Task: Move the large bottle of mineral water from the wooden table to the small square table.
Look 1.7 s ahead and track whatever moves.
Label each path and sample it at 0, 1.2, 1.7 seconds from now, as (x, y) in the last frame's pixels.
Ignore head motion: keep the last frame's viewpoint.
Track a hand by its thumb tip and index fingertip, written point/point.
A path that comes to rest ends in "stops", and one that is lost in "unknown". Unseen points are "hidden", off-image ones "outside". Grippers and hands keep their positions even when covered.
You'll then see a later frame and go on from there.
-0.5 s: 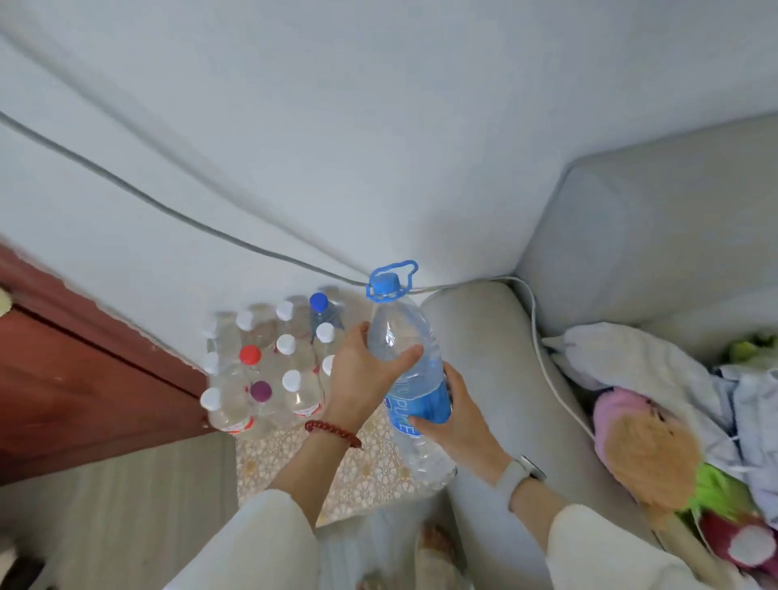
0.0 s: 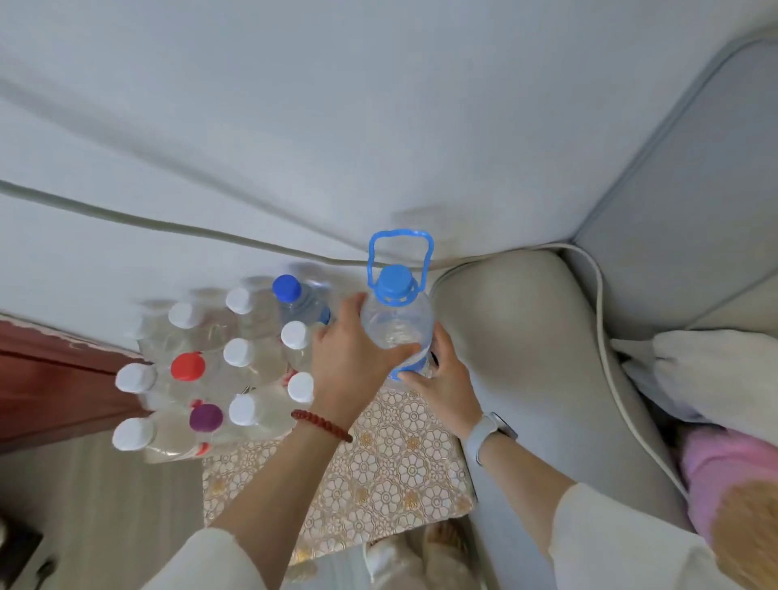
large clear water bottle with blue cap, handle and label: (397, 331) (365, 314) (359, 299)
left hand: (415, 342)/(368, 295) (362, 307)/(343, 278) (357, 280)/(326, 268)
right hand: (394, 372)/(414, 317) (367, 340)/(381, 282) (369, 321)/(380, 266)

